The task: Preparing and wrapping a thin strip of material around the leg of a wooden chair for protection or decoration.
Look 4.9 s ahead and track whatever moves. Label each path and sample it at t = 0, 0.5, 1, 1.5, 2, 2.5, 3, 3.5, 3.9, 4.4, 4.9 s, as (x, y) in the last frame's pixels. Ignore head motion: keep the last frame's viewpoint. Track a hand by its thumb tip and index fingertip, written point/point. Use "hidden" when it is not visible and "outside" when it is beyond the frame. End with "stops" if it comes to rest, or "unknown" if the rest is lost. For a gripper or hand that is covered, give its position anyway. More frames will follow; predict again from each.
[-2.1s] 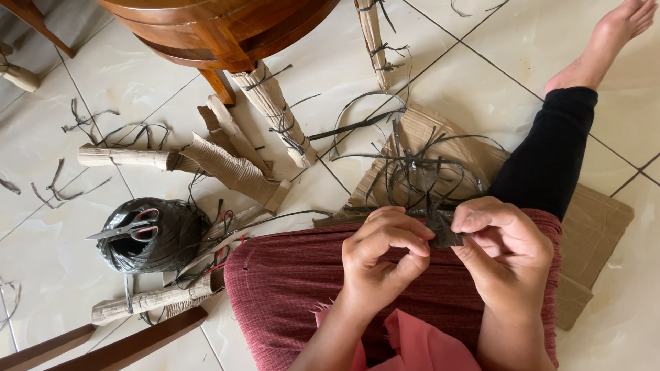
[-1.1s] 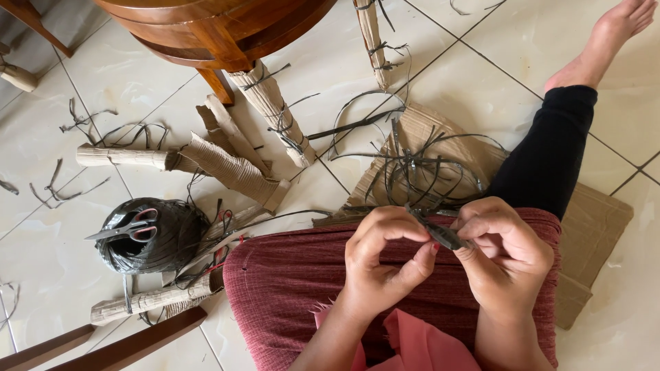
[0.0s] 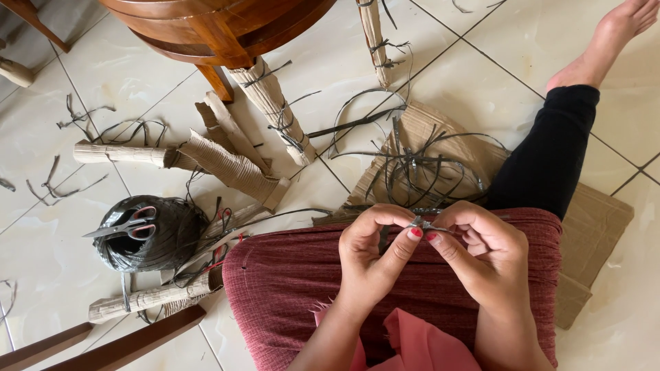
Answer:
dark gray plastic raffia strip: (422, 225) (419, 222) (417, 217) (413, 216) (412, 213) (419, 218) (424, 215) (408, 220) (396, 235) (439, 231) (385, 237)
left hand: (418, 236)/(411, 225) (416, 234)/(409, 225) (413, 229)/(407, 217) (410, 219)/(407, 218) (410, 217)/(407, 215) (410, 216)/(406, 211) (419, 222)/(407, 200) (403, 218)/(385, 212) (341, 194)/(334, 198) (424, 262)/(429, 264) (336, 206)/(355, 228)
right hand: (431, 238)/(435, 232) (431, 237)/(435, 230) (428, 234)/(435, 227) (422, 230)/(426, 230) (419, 231)/(421, 230) (426, 227)/(430, 226) (427, 225)/(431, 224) (422, 232)/(424, 237) (421, 239)/(419, 220) (492, 196)/(475, 197) (429, 240)/(421, 231)

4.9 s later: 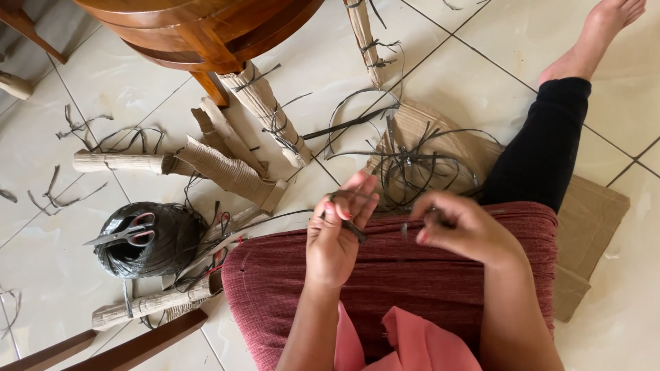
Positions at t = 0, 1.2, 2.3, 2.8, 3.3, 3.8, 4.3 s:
dark gray plastic raffia strip: (376, 229) (413, 220) (402, 236) (414, 230) (434, 228) (444, 225) (439, 224)
left hand: (327, 200)/(346, 221) (382, 206)/(417, 232) (387, 203)/(405, 205) (404, 217)/(415, 230) (422, 222)/(421, 226) (435, 226)/(435, 217) (436, 234)/(437, 219)
right hand: (419, 231)/(411, 222) (415, 224)/(408, 220) (414, 273)/(406, 275) (420, 250)/(417, 226) (439, 241)/(450, 232) (448, 232)/(448, 226) (443, 229)/(452, 209)

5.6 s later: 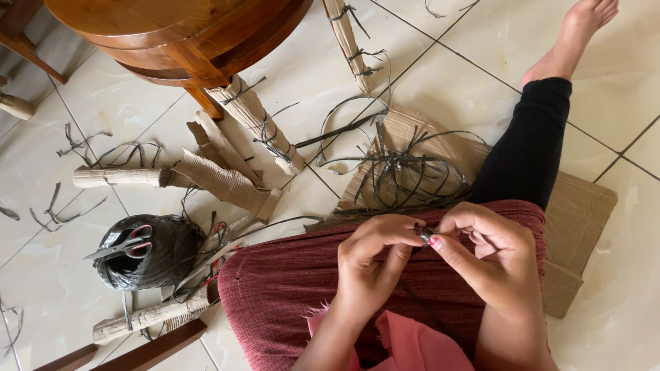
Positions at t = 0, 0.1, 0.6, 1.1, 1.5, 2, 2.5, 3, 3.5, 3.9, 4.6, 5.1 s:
left hand: (416, 242)/(418, 241) (413, 241)/(424, 241) (421, 245)/(418, 237) (422, 245)/(404, 237) (421, 245)/(406, 235) (417, 244)/(402, 235) (414, 246)/(401, 232) (417, 245)/(406, 235) (417, 247)/(410, 239) (420, 246)/(412, 242) (419, 242)/(414, 216) (415, 240)/(411, 232)
right hand: (435, 245)/(440, 238) (436, 245)/(439, 237) (433, 246)/(439, 239) (422, 250)/(435, 242) (422, 250)/(431, 230) (426, 246)/(432, 240) (424, 243)/(430, 237) (422, 243)/(426, 236) (421, 242)/(425, 235) (420, 240)/(421, 233) (420, 240)/(424, 233) (425, 242)/(427, 233)

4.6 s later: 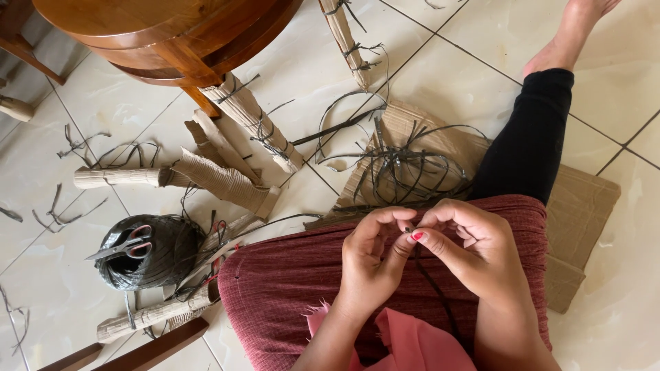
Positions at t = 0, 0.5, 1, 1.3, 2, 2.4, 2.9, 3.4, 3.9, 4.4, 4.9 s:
dark gray plastic raffia strip: (410, 231) (411, 229) (404, 228) (411, 238) (405, 229) (394, 213) (436, 164) (351, 167) hidden hidden hidden
round wooden stool: (173, 36) (173, 36) (173, 36) (173, 36) (173, 36) (173, 36) (173, 36) (173, 36) (173, 36) (173, 36) (180, 51)
left hand: (417, 239)/(412, 213) (413, 237)/(409, 229) (390, 221)/(393, 216) (338, 201)/(343, 195) (381, 231)/(388, 242) (346, 217)/(361, 229) (395, 242)/(396, 228) (399, 223)/(378, 161) (359, 221)/(370, 204) (313, 194)/(316, 186) (307, 193)/(294, 176)
right hand: (418, 238)/(422, 230) (423, 239)/(425, 230) (432, 237)/(436, 237) (444, 238)/(442, 235) (445, 214)/(445, 236) (412, 208)/(419, 214) (440, 181)/(442, 176) (397, 204)/(398, 179) (382, 217)/(382, 192) (323, 203)/(321, 175) (291, 165)/(303, 139)

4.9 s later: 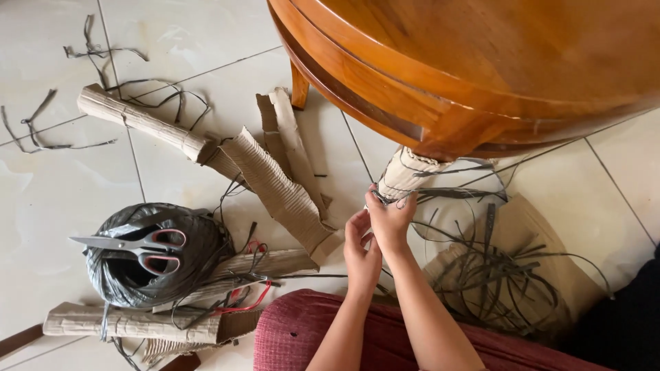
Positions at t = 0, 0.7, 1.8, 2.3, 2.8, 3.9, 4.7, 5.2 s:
round wooden stool: (464, 67) (535, 107) (512, 44) (509, 42) (474, 54) (495, 106) (510, 134) (510, 134)
corrugated cardboard wrapping piece: (278, 194) (278, 194) (278, 194) (278, 194) (278, 194) (278, 194) (273, 215) (321, 243)
left hand: (376, 237)/(368, 210) (384, 249)/(389, 233) (388, 145)/(400, 115) (374, 180)/(387, 180) (409, 229)/(428, 187) (406, 234)/(389, 196) (445, 344)/(441, 341) outside
right hand: (365, 191)/(397, 172) (436, 227)/(453, 214) (500, 190)/(479, 156) (526, 221)/(520, 198) (595, 199)/(571, 197) (378, 243)/(394, 218) (345, 262)/(343, 247) (406, 284)/(388, 269)

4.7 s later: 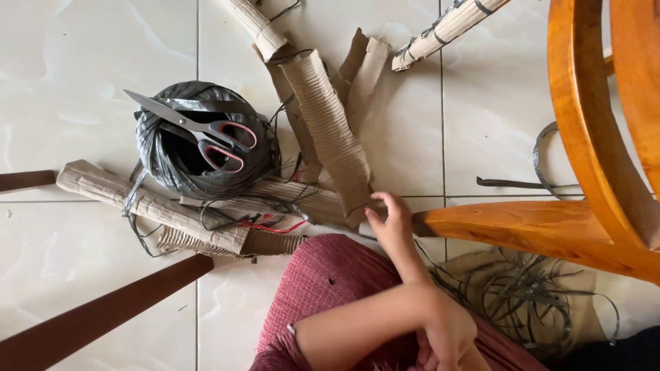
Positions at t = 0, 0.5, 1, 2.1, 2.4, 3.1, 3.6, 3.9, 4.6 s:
corrugated cardboard wrapping piece: (330, 134) (389, 179) (495, 271) (502, 225) (497, 227) (474, 229) stops
thin dark plastic raffia tie: hidden hidden hidden hidden hidden (441, 264) (511, 273) (543, 274) (470, 173)
left hand: (439, 320)/(435, 316) (318, 348)/outside (411, 169)/(427, 166) (478, 229)/(468, 221) (480, 246)/(470, 249) (452, 343)/(434, 326) (480, 353)/(468, 327) (441, 314)/(452, 310) (456, 160)/(471, 167)
right hand: (367, 213)/(374, 197) (441, 254)/(427, 234) (538, 302)/(539, 292) (573, 260)/(574, 251) (561, 282)/(595, 271) (460, 284)/(462, 276) (510, 293)/(513, 291) (553, 301)/(547, 294) (536, 203)/(537, 196)

